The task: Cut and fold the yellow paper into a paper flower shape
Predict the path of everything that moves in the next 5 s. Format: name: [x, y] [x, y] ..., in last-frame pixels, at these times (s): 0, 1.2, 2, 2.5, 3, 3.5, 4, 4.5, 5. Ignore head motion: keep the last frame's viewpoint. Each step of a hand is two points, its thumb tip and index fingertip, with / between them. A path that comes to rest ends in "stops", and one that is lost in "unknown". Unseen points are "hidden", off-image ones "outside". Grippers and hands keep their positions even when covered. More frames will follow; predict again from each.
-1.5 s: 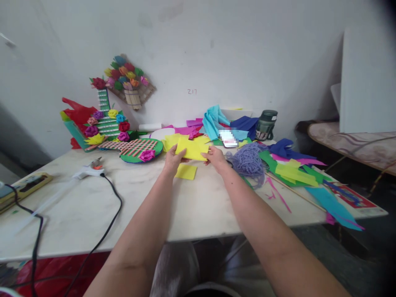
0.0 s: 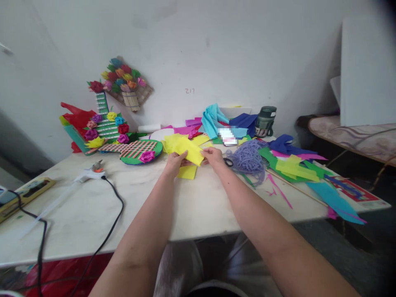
small yellow paper sheet: [191, 152] [194, 146] [197, 150] [211, 143] [207, 143] [203, 143] [203, 142] [207, 143] [207, 143]
long folded yellow paper strip: [186, 172] [186, 172] [186, 172] [186, 172] [184, 172] [186, 171] [186, 169] [184, 164] [187, 163]
left hand: [189, 152]/[190, 153] [188, 152]/[188, 149] [187, 148]/[190, 150] [186, 153]/[186, 153] [187, 164]/[186, 158] [190, 167]/[183, 165] [190, 165]/[182, 163] [186, 155]/[180, 158] [190, 158]/[185, 160]
right hand: [201, 152]/[202, 151] [205, 148]/[206, 148] [195, 155]/[195, 154] [213, 147]/[213, 144] unknown

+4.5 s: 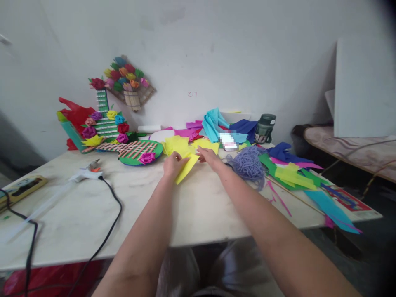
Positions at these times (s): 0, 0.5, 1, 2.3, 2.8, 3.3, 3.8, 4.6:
long folded yellow paper strip: [187, 167] [190, 167] [190, 162] [194, 158] [197, 158] [197, 158] [197, 158] [192, 155]
left hand: [188, 158]/[180, 161] [192, 161]/[187, 163] [190, 157]/[183, 162] [191, 158]/[188, 153] [190, 160]/[189, 153] [191, 160]/[189, 161] [189, 156]/[189, 159] [185, 155]/[186, 151]
right hand: [199, 147]/[195, 151] [192, 159]/[192, 157] [203, 154]/[203, 154] [199, 154]/[199, 157] [201, 154]/[201, 158] [201, 155]/[201, 158] [201, 154]/[200, 156] [201, 157]/[199, 148]

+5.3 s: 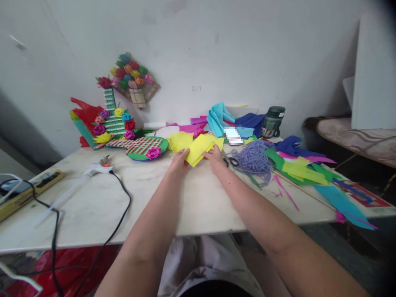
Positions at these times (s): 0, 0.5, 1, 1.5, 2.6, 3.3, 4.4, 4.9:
left hand: [191, 149]/[191, 149] [201, 154]/[203, 153] [188, 151]/[189, 147] [193, 155]/[196, 150] [202, 158]/[201, 154] [196, 155]/[194, 150] [189, 154]/[191, 146] [188, 160]/[186, 154]
right hand: [202, 152]/[208, 142] [200, 151]/[204, 144] [210, 147]/[213, 152] [207, 149]/[211, 154] [204, 150]/[206, 146] [202, 150]/[202, 155] [209, 148]/[208, 152] [226, 149]/[227, 142]

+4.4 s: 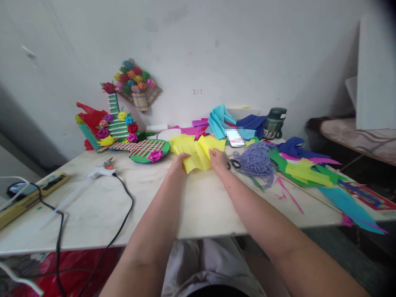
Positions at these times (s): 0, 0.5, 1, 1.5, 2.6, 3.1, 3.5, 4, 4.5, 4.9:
small yellow paper sheet: [215, 144] [215, 144] [215, 144] [215, 144] [215, 144] [215, 144] [215, 144] [215, 144] [215, 144] [203, 143]
long folded yellow paper strip: [199, 156] [200, 158] [199, 162] [200, 161] [203, 160] [205, 160] [206, 160] [208, 160] [207, 161] [203, 162]
left hand: [190, 157]/[193, 149] [190, 162]/[188, 157] [189, 164]/[186, 160] [188, 165]/[185, 160] [186, 165]/[183, 159] [187, 165]/[184, 160] [182, 164]/[176, 163] [177, 161]/[171, 161] [178, 158]/[172, 163] [171, 161]/[169, 159]
right hand: [210, 150]/[209, 154] [228, 151]/[228, 144] [215, 160]/[217, 155] [221, 160]/[220, 157] [233, 151]/[232, 150] [239, 146]/[236, 141] [227, 152]/[228, 150] [200, 167]/[202, 158] [204, 158]/[205, 155] [201, 149]/[202, 146]

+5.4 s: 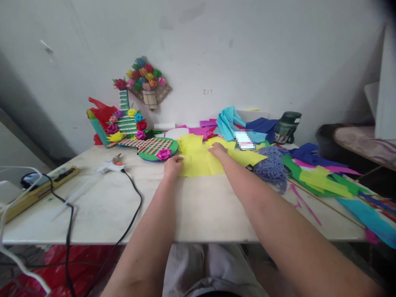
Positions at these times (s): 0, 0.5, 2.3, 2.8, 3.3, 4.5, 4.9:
small yellow paper sheet: [217, 144] [199, 145] [192, 164] stops
long folded yellow paper strip: [212, 163] [224, 163] stops
left hand: [180, 164]/[182, 160] [181, 166]/[183, 160] [177, 155]/[180, 159] [184, 164]/[177, 157] [182, 162]/[178, 152] stops
right hand: [210, 149]/[211, 147] [211, 141]/[210, 136] [203, 163]/[202, 160] [202, 165]/[201, 163] [201, 167]/[200, 164] stops

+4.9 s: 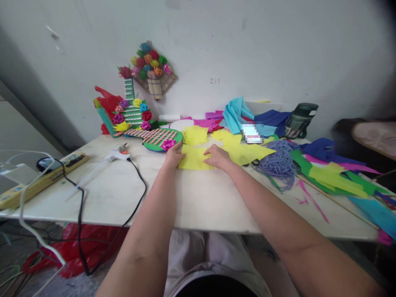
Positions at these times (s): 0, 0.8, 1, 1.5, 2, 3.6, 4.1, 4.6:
small yellow paper sheet: [196, 158] [194, 158] [195, 158] [195, 158] [195, 158] [197, 155] [199, 148] [199, 147]
left hand: [186, 154]/[180, 142] [186, 155]/[182, 142] [187, 156]/[186, 147] [186, 157]/[186, 152] [187, 157]/[187, 150] unknown
right hand: [204, 161]/[204, 156] [191, 166]/[190, 156] [191, 166]/[190, 157] unknown

